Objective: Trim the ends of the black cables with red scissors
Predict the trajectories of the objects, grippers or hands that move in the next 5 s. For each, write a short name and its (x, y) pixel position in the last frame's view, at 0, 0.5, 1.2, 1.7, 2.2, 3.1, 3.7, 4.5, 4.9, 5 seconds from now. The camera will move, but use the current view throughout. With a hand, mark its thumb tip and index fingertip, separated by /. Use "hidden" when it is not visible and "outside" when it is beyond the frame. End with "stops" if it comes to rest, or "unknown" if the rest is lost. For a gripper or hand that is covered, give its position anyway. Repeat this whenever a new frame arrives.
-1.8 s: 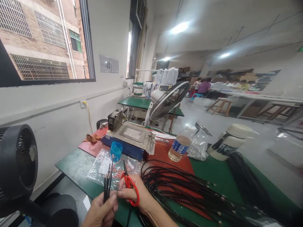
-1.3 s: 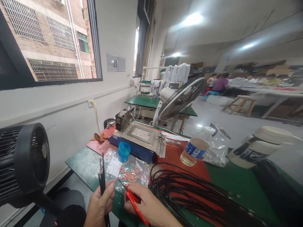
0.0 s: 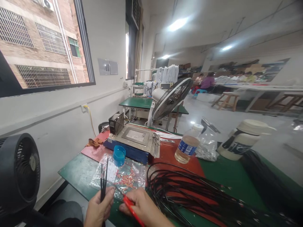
red-handled scissors: (130, 205) (131, 194) (129, 198) (129, 198) (132, 197) (132, 195) (134, 190) stops
black tweezers: (105, 183) (112, 189) (112, 191) (111, 190) (115, 191) (113, 190) stops
black cable: (107, 204) (124, 206) (121, 206) (120, 207) (124, 209) (124, 207) (123, 203) stops
left hand: (115, 188)/(114, 189) (121, 199)/(122, 205) (118, 197)/(120, 214) (118, 197)/(119, 214) (122, 201)/(122, 215) (119, 201)/(120, 215) (117, 198)/(119, 215) (118, 197)/(120, 210) stops
right hand: (121, 208)/(135, 209) (123, 199)/(126, 209) (122, 204)/(124, 213) (120, 205)/(124, 212) (125, 196)/(130, 217) (126, 188)/(125, 208) (126, 190)/(126, 198) (121, 194)/(123, 198) (124, 192)/(124, 197) (124, 193)/(124, 197)

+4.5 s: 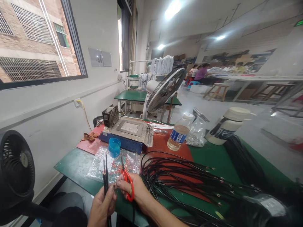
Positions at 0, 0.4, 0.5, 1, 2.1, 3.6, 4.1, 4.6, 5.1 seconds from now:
red-handled scissors: (126, 178) (127, 177) (127, 178) (124, 179) (115, 200) (118, 193) (120, 187) (120, 143) (117, 145)
black tweezers: (106, 180) (108, 179) (107, 179) (106, 180) hidden (90, 183) (88, 182) (88, 176) (96, 164)
black cable: (116, 188) (117, 187) (117, 188) (117, 188) (111, 207) (106, 186) (106, 182) (117, 176) (115, 171)
right hand: (116, 182)/(118, 186) (118, 180)/(118, 184) (118, 180)/(118, 184) (116, 192)/(113, 182) (115, 203)/(111, 200) (115, 182)/(114, 199) (112, 177)/(115, 189) (117, 140)/(121, 145) (117, 143)/(118, 146)

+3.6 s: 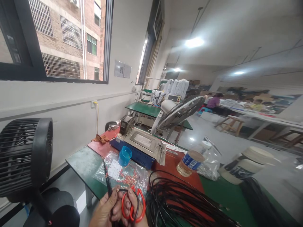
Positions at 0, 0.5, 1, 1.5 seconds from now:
red-handled scissors: (133, 202) (137, 196) (138, 152) (131, 153)
black tweezers: (108, 183) (106, 182) (101, 176) (110, 166)
black cable: (122, 190) (123, 186) (131, 184) (126, 178)
left hand: (116, 191)/(121, 195) (111, 186)/(117, 188) (105, 181)/(108, 180) (113, 170)/(114, 173)
right hand: (132, 189)/(127, 206) (132, 183)/(130, 197) (135, 148)/(138, 154) (131, 151)/(132, 154)

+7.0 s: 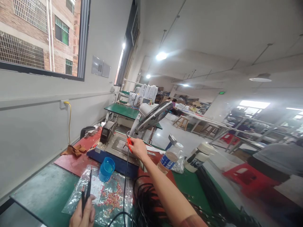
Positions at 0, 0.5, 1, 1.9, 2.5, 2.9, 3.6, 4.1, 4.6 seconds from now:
red-handled scissors: (129, 143) (126, 160) (120, 177) outside outside outside outside outside outside
black tweezers: hidden (82, 195) (79, 203) (73, 223) (77, 224) (75, 223) stops
black cable: (125, 186) (120, 199) (107, 211) outside outside outside outside stops
right hand: (128, 143)/(129, 145) (121, 156)/(120, 159) (118, 173)/(118, 179) outside outside outside outside outside outside

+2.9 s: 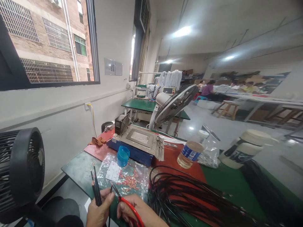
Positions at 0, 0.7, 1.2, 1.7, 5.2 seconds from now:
red-handled scissors: (126, 204) (126, 205) (126, 205) (126, 205) (146, 185)
black tweezers: (97, 188) (96, 187) (95, 187) (95, 188) (112, 182)
black cable: (110, 200) (109, 202) (109, 202) (109, 202) (119, 194)
left hand: (114, 193)/(111, 189) (115, 193)/(110, 190) (115, 192)/(110, 190) (114, 193)/(110, 190) (121, 191)/(121, 196)
right hand: (121, 203)/(118, 220) (121, 202)/(118, 222) (123, 200)/(118, 223) (123, 200)/(119, 223) (136, 186)/(136, 193)

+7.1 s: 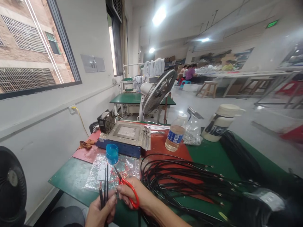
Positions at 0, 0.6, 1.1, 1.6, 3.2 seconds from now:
red-handled scissors: (125, 186) (125, 187) (126, 187) (125, 189) (120, 194)
black tweezers: (107, 187) (107, 188) (107, 188) (106, 189) (89, 193)
black cable: (117, 195) (117, 196) (117, 196) (117, 197) (114, 209)
left hand: (115, 195)/(116, 195) (115, 194)/(117, 197) (115, 193)/(117, 204) (114, 193)/(117, 204) (97, 190)/(102, 186)
right hand: (118, 185)/(121, 198) (117, 185)/(120, 200) (119, 182)/(121, 202) (118, 187)/(120, 203) (117, 191)/(114, 191)

